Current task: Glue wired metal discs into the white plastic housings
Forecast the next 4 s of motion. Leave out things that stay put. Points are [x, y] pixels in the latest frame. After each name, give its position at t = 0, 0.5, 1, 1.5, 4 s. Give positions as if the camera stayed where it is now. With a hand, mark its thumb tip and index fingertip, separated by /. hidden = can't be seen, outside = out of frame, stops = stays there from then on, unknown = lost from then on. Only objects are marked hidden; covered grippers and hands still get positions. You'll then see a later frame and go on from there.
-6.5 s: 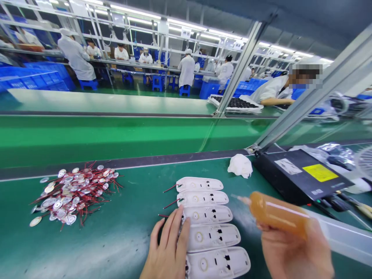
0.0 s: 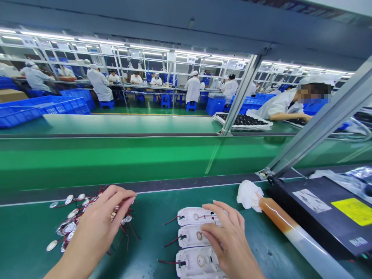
wired metal disc: hidden [170, 234] [179, 254] [202, 244] [201, 260]
left hand: [132, 198]/[136, 197] [169, 229]/[166, 235] [170, 253]/[173, 254] [123, 211]/[128, 214] [108, 192]/[109, 197]
right hand: [211, 225]/[203, 232] [197, 252]/[193, 225] [190, 245]/[186, 251] [217, 236]/[213, 245] unknown

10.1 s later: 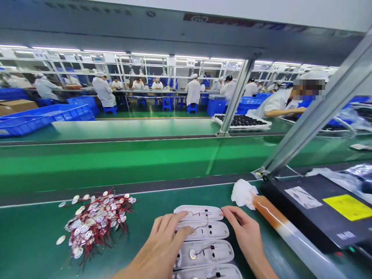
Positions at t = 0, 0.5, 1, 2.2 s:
group of four white plastic housings: [203, 243] [203, 243] [194, 211] [186, 154]
wired metal disc: [191, 215] [191, 215] [182, 186] hidden
wired metal disc: [192, 232] [192, 232] [184, 198] hidden
wired metal disc: [192, 253] [192, 253] [185, 213] hidden
left hand: outside/[193, 232] [180, 272]/[186, 240] [172, 221]/[175, 208] [179, 272]/[184, 262]
right hand: [224, 207]/[221, 210] [225, 207]/[221, 210] [226, 207]/[223, 208] [233, 203]/[229, 205]

